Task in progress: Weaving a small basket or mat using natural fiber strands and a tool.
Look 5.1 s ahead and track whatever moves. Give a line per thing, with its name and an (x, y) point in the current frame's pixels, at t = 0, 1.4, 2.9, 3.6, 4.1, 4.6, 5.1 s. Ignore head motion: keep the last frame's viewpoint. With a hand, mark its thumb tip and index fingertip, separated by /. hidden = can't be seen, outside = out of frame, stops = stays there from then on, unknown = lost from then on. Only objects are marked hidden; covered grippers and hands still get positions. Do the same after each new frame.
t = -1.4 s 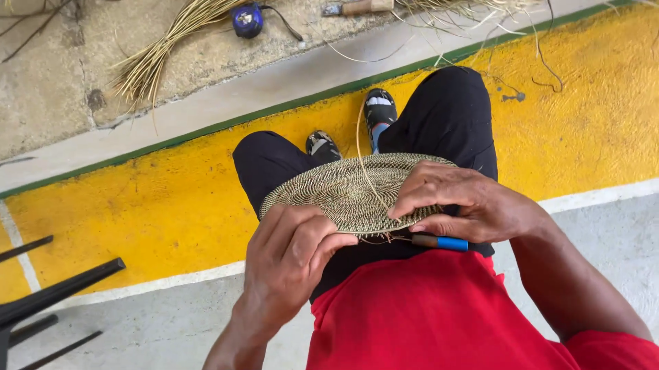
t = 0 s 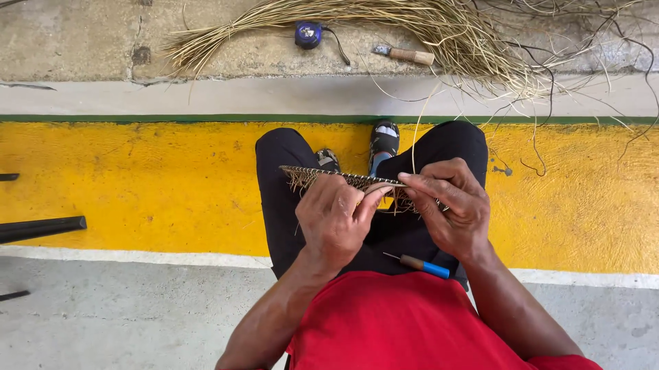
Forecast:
round woven fiber mat: (362, 187) (371, 184) (368, 168) (369, 164) (377, 195) (412, 183) (411, 189)
pale fiber weaving strand: (415, 139) (393, 183) (439, 111) (458, 97) (427, 247) (405, 107) (406, 111)
left hand: (387, 189)/(357, 201) (395, 188)/(403, 170) (399, 136)/(424, 121) (396, 136)/(425, 116) (395, 197)/(404, 183) (396, 155)/(400, 142) (403, 165)/(409, 153)
right hand: (407, 191)/(406, 176) (407, 160)/(403, 153) (427, 145)/(435, 147) (426, 138)/(432, 135) (422, 193)/(415, 177) (441, 75)/(427, 72) outside

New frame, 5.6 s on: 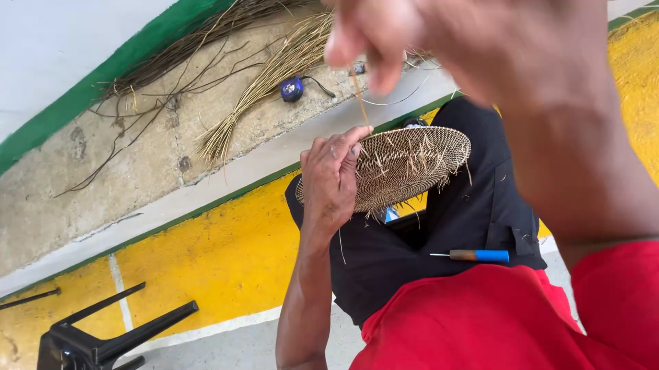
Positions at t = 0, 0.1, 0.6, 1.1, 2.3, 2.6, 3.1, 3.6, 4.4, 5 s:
round woven fiber mat: (383, 170) (380, 174) (368, 179) (369, 179) (359, 188) (368, 180) (382, 180) (391, 174) (373, 186) (365, 191)
pale fiber weaving strand: (359, 98) (346, 78) (394, 107) (398, 118) (405, 205) (363, 141) (348, 139) (362, 133) (388, 122) (387, 136)
left hand: (360, 144)/(368, 128) (360, 148)/(364, 130) (364, 152)/(368, 134) (368, 155)/(371, 134) (369, 185)/(357, 176) (368, 182)/(362, 171) (362, 174)/(360, 166) (354, 157)/(356, 140) (360, 164)/(363, 140) (353, 163)/(357, 139)
right hand: (371, 1)/(364, 8) (395, 118)/(381, 99) (387, 158)/(383, 147) (381, 160)/(381, 148) (371, 176)/(364, 172) (366, 117)/(360, 109) (318, 77)/(342, 85) unknown

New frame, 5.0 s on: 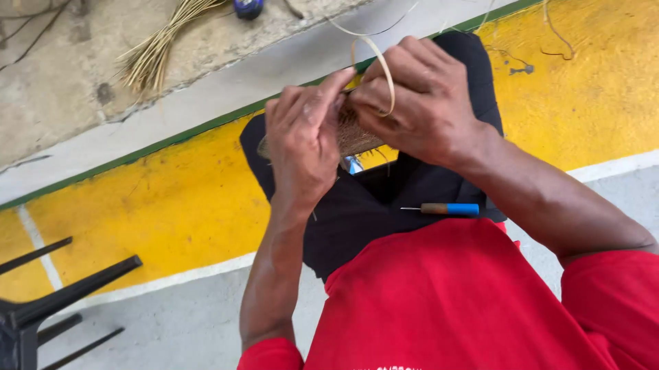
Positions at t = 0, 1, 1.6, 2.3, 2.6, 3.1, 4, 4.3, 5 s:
round woven fiber mat: (348, 132) (334, 125) (328, 127) (327, 114) (339, 108) (365, 106) (350, 116) (351, 117) (343, 120)
pale fiber weaving strand: (381, 60) (401, 79) (400, 79) (396, 167) (349, 97) (345, 29) (402, 29) (405, 22) (408, 44)
left hand: (334, 95)/(343, 61) (348, 117)/(338, 102) (346, 118)/(336, 108) (354, 134)/(340, 119) (353, 123)/(342, 111) (361, 87)/(360, 79) (349, 80)/(361, 50) (350, 80)/(363, 50) (350, 89)/(360, 54)
right hand: (359, 105)/(363, 93) (364, 116)/(366, 110) (362, 121)/(367, 110) (377, 129)/(378, 115) (353, 27)/(345, 30) outside (389, 105)/(393, 95) (386, 97)/(394, 88) (375, 95)/(375, 80)

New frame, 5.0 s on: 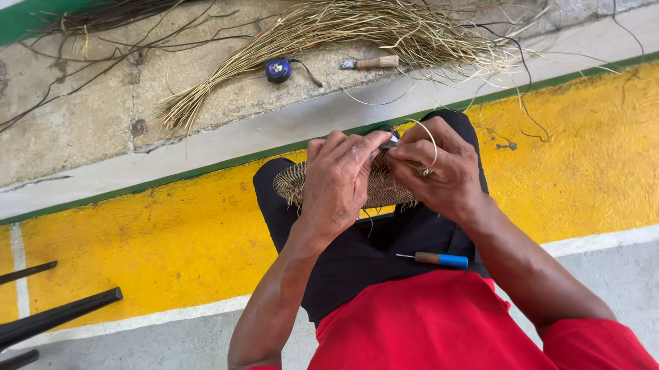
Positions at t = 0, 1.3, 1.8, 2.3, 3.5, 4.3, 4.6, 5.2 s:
round woven fiber mat: (367, 180) (370, 181) (390, 178) (386, 171) (354, 189) (383, 136) (384, 149) (386, 160)
pale fiber weaving strand: (424, 128) (371, 161) (346, 114) (371, 51) (354, 78) (375, 136) (439, 168) (435, 184)
left hand: (375, 156)/(387, 131) (365, 180)/(365, 169) (364, 157)/(367, 148) (332, 139)/(327, 123) (321, 107)/(324, 97) (380, 169)/(371, 142) (388, 186)/(383, 164) (396, 204)/(395, 178)
right hand: (393, 163)/(396, 152) (377, 140)/(368, 138) (316, 34)/(336, 46) (399, 129)/(387, 103) (368, 147)/(357, 138) (401, 130)/(401, 124) (463, 130)/(472, 110) (413, 170)/(408, 138)

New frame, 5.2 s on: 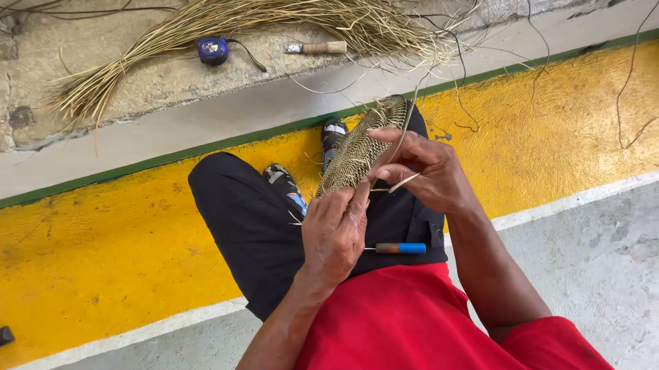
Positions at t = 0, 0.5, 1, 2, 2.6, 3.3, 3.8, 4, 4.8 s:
round woven fiber mat: (355, 159) (357, 159) (355, 168) (349, 173) (351, 173) (356, 162) (358, 155) (354, 144) (328, 182)
pale fiber weaving strand: (404, 182) (402, 158) (401, 188) (416, 185) (405, 193) (390, 194) (387, 193) (388, 169) (294, 123)
left hand: (366, 204)/(367, 177) (363, 206)/(365, 180) (358, 208)/(361, 184) (359, 214)/(361, 189) (360, 209)/(362, 187) (358, 207)/(361, 187) (361, 207)/(366, 187) (338, 186)/(338, 165) (321, 201)/(310, 176)
right hand: (381, 169)/(374, 136) (383, 156)/(375, 147) (393, 142)/(389, 141) (428, 115)/(414, 104) (413, 143)/(404, 122) (394, 160)/(377, 142) (391, 158)/(374, 149) (461, 141)/(471, 89) (360, 179)/(342, 166)

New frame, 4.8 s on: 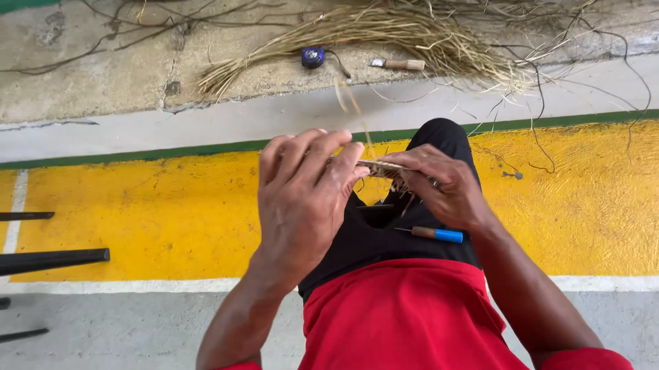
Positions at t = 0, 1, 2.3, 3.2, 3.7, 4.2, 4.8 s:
round woven fiber mat: (376, 171) (366, 179) (363, 158) (358, 164) (355, 163) (353, 166) (353, 174)
pale fiber weaving strand: (357, 113) (381, 142) (419, 108) (441, 100) (441, 111) (448, 118) (440, 139)
left hand: (363, 171)/(358, 145) (397, 196)/(367, 199) (387, 124)/(393, 116) (376, 127)/(399, 112) (377, 133)/(403, 114) (384, 140)/(408, 119) (390, 149)/(388, 141)
right hand: (407, 174)/(392, 158) (410, 201)/(413, 188) (439, 71)/(447, 76) (412, 138)/(420, 138) (410, 138)/(412, 132) (412, 145)/(416, 138) (408, 156)/(415, 148)

